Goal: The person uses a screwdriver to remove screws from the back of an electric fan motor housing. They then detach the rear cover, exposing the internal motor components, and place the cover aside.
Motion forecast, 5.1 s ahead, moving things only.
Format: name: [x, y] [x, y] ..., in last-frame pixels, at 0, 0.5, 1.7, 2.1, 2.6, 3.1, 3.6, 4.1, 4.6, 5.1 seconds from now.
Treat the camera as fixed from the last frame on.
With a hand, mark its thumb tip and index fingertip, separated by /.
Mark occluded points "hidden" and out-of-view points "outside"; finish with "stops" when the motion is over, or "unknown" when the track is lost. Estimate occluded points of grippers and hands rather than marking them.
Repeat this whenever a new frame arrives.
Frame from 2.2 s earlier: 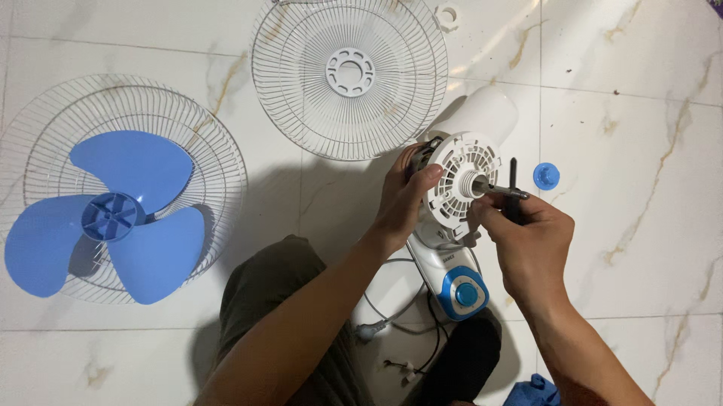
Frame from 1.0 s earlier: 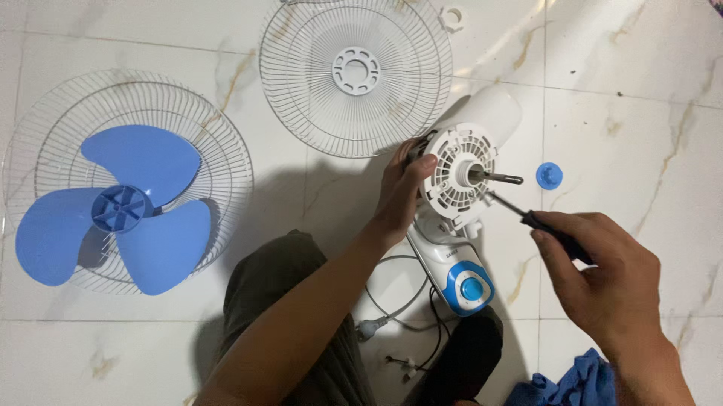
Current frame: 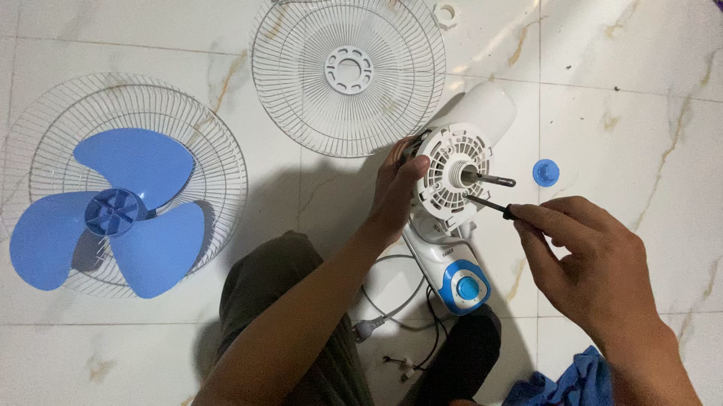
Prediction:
right hand: [524, 227]/[517, 207] [517, 223]/[515, 205] [521, 228]/[516, 211] [521, 231]/[513, 211] [519, 232]/[533, 206] [545, 217]/[546, 203] [540, 239]/[548, 220] [520, 230]/[550, 226] [532, 229]/[563, 218] [542, 230]/[569, 243]

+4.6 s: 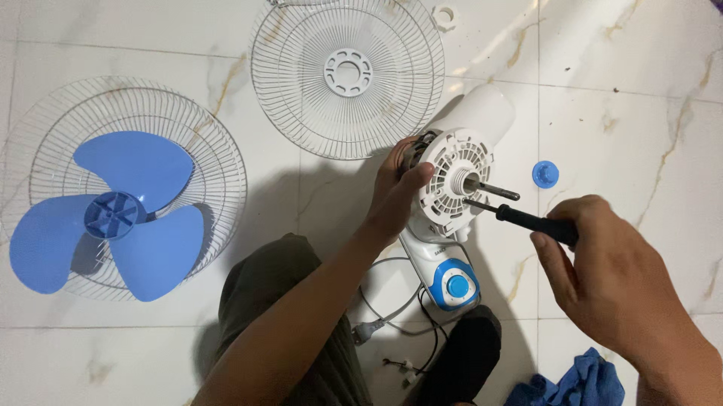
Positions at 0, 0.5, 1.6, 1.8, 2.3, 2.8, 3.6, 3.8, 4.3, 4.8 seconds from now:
black-handled screwdriver: [519, 218] [516, 220] [513, 217] [514, 220] [516, 218] [515, 216] [500, 219] [504, 219] [494, 220] [494, 223]
white fan body with motor and blue dial: [445, 213] [446, 213] [443, 213] [444, 215] [444, 215] [443, 214] [439, 217] [437, 221] [432, 220] [431, 219]
right hand: [533, 231]/[563, 221] [543, 232]/[570, 246] [518, 237]/[538, 224] [521, 239]/[552, 234] [533, 238]/[561, 208] [526, 241]/[541, 210] [523, 240]/[532, 219] [526, 239]/[535, 226] [506, 228]/[517, 228] [497, 236]/[508, 224]

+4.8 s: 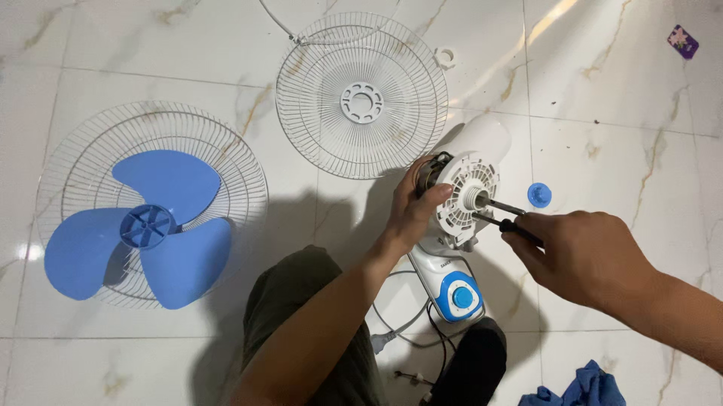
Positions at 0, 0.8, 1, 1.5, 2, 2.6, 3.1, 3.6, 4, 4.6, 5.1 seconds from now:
black-handled screwdriver: [511, 228] [547, 240] [514, 256] [499, 253] stops
white fan body with motor and blue dial: [451, 229] [452, 233] [453, 230] [466, 227] [461, 224] [458, 231] [442, 238] [441, 243] [432, 246] [424, 253] [425, 250]
white plastic rear motor cover: [477, 142] [477, 142] [477, 142] [477, 142] [519, 149] [560, 189] [512, 186] [505, 182] [487, 193] [477, 187] [487, 165]
left hand: [445, 188]/[446, 161] [430, 189]/[439, 162] [426, 186]/[437, 162] [433, 183]/[445, 160] [434, 202]/[433, 161] [396, 172]/[446, 163] [378, 176]/[426, 171] [378, 173]/[426, 177] [373, 171]/[423, 183] [369, 174]/[415, 187] [370, 173]/[412, 183]
right hand: [513, 242]/[521, 232] [557, 254]/[552, 251] [513, 269]/[520, 262] [493, 148]/[525, 126] [528, 136]/[521, 130] [563, 211]/[554, 175] [521, 212]/[514, 170] [523, 179]/[506, 168] [510, 173]/[496, 183] [472, 215]/[482, 172] [501, 166]/[498, 170]

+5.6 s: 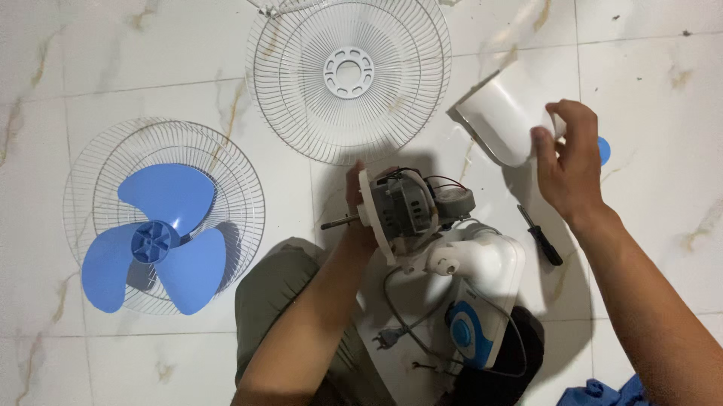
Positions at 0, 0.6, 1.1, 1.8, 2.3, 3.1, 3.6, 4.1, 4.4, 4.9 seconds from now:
white fan body with motor and blue dial: [434, 245] [435, 245] [433, 251] [434, 251] [445, 247] [448, 248] [467, 251] [465, 255] [455, 250] [458, 252]
white plastic rear motor cover: [511, 114] [558, 190] [495, 195] [473, 194] [467, 191] [471, 196] [477, 175] [473, 165] [465, 159] [470, 166]
left hand: [357, 158]/[399, 166] [361, 155]/[393, 171] [360, 155]/[401, 173] [368, 156]/[399, 167] [381, 157]/[393, 161] [400, 151]/[423, 160] [419, 156]/[444, 153] [431, 171]/[445, 155] [444, 219]/[441, 138] [459, 222]/[447, 135]
right hand: [532, 131]/[552, 102] [606, 191]/[599, 140] [531, 199]/[528, 145] [506, 194]/[493, 144] [495, 184]/[478, 152] [500, 186]/[471, 154] [520, 172]/[512, 147] [495, 227]/[507, 142] [503, 226]/[502, 141] [523, 213]/[500, 140]

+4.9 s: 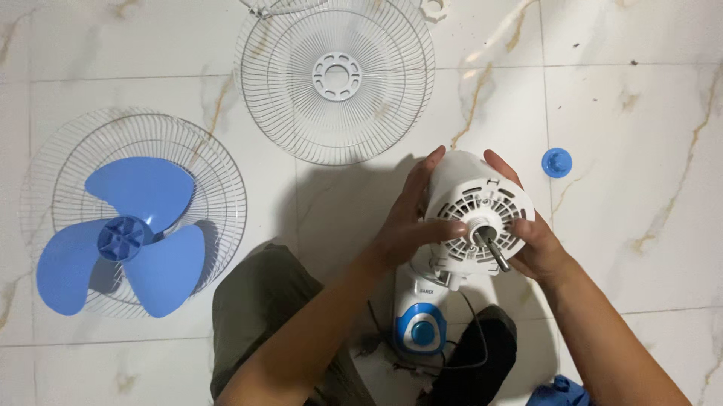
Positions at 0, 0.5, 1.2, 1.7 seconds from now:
right hand: [521, 224]/[485, 157] [507, 220]/[480, 161] [506, 239]/[488, 159] [503, 221]/[491, 156]

